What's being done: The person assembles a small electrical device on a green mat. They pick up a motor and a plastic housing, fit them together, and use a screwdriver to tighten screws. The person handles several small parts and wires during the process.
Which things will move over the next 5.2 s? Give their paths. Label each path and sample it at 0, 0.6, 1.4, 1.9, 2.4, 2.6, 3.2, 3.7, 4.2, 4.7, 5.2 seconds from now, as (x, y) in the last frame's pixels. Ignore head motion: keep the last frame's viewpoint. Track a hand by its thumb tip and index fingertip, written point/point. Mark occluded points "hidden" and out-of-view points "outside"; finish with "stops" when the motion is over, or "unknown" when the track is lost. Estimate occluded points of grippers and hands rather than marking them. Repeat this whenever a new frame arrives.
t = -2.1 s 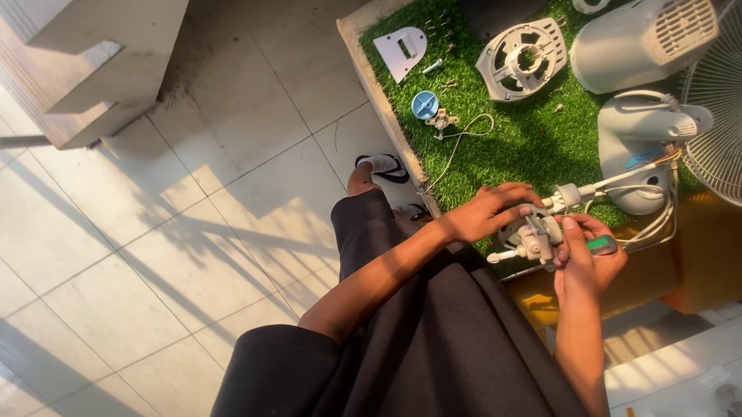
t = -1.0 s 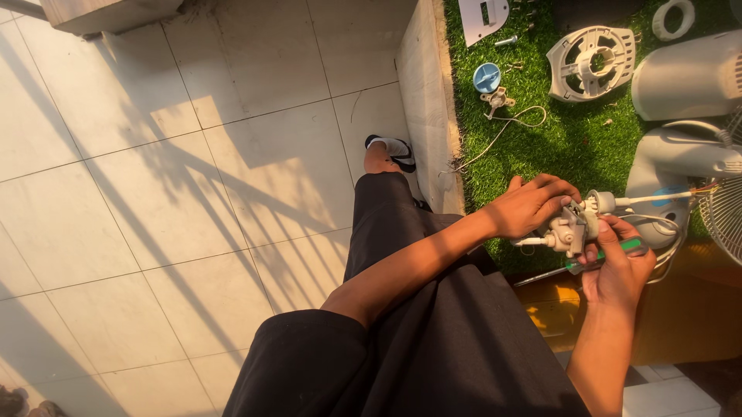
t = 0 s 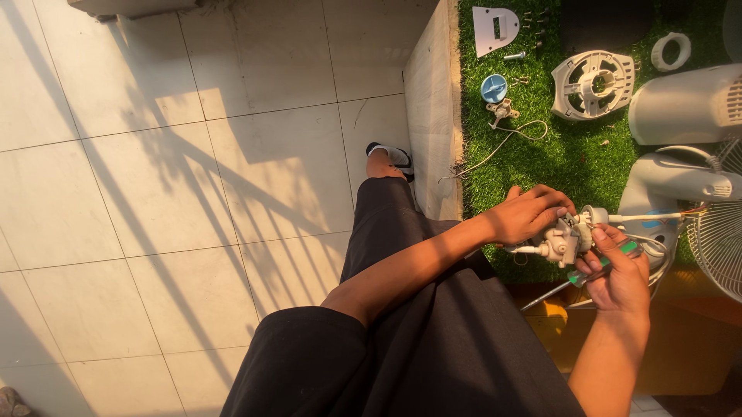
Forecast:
green-handled screwdriver: (589, 271) (596, 270) (600, 278) (608, 286) (611, 287) (613, 293) (619, 317) (616, 317) (662, 317) (636, 265) (612, 279)
fan motor with white gearbox: (561, 239) (568, 239) (581, 249) (586, 253) (587, 260) (590, 266) (601, 266) (608, 273) (612, 268) (606, 266) (589, 267)
left hand: (559, 212)/(571, 212) (567, 214)/(578, 213) (581, 221)/(589, 225) (594, 266)/(600, 236) (592, 274)/(602, 238) (597, 279)/(608, 245) (613, 280)/(610, 244) (619, 286)/(617, 251) (597, 279)/(610, 244) (598, 284)/(613, 242) (589, 286)/(612, 243)
right hand: (601, 233)/(599, 228) (607, 229)/(606, 225) (615, 240)/(614, 235) (627, 249)/(626, 245) (624, 258)/(622, 254) (626, 265)/(625, 259) (639, 291)/(645, 286) (636, 288)/(634, 279) (645, 285)/(648, 279) (618, 261)/(618, 256) (595, 258)/(605, 256)

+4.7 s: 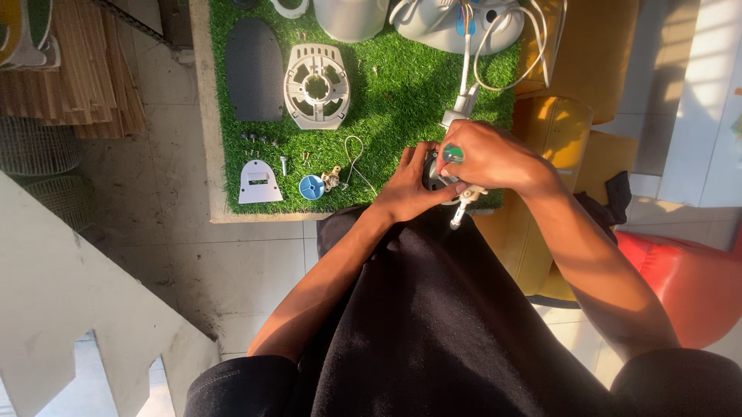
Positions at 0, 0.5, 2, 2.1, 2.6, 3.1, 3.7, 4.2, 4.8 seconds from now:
green-handled screwdriver: (454, 154) (471, 162) (471, 155) (469, 154) (465, 152) (469, 153) (493, 120) (513, 199) (504, 201)
right hand: (444, 171)/(441, 167) (444, 174)/(447, 160) (458, 171)/(454, 167) (455, 166)/(438, 162) (444, 174)/(427, 162) (439, 167)/(431, 156) (458, 122)/(469, 121) (551, 192)/(548, 219) (539, 200)/(532, 224)

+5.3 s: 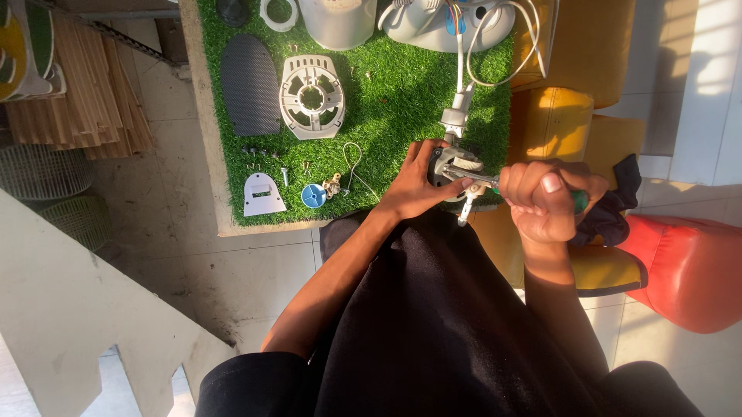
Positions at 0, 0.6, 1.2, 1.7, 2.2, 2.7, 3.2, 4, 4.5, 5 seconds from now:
green-handled screwdriver: (510, 186) (492, 177) (496, 181) (495, 186) (494, 195) (488, 215) (485, 217) (494, 209) (492, 200) (497, 202)
left hand: (469, 190)/(446, 142) (464, 183)/(441, 143) (465, 188)/(444, 143) (463, 187)/(443, 142) (457, 188)/(441, 143) (452, 191)/(439, 144) (450, 194)/(441, 146) (440, 182)/(437, 144) (443, 185)/(438, 146) (446, 186)/(438, 147)
right hand: (550, 176)/(547, 201) (489, 187)/(498, 146) (511, 193)/(505, 155) (501, 202)/(495, 174) (492, 214)/(499, 187) (473, 233)/(483, 216) (452, 224)/(483, 197) (482, 221)/(498, 195) (484, 217)/(510, 189) (487, 217)/(515, 188)

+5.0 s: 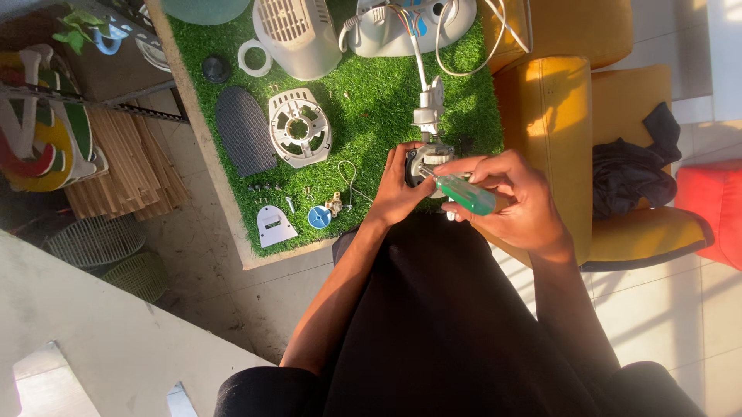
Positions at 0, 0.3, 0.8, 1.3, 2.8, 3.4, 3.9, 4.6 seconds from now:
right hand: (452, 206)/(468, 173) (459, 204)/(472, 172) (457, 199)/(476, 170) (456, 209)/(460, 175) (461, 210)/(464, 179) (462, 209)/(473, 175) (476, 200)/(474, 168) (471, 202)/(472, 170)

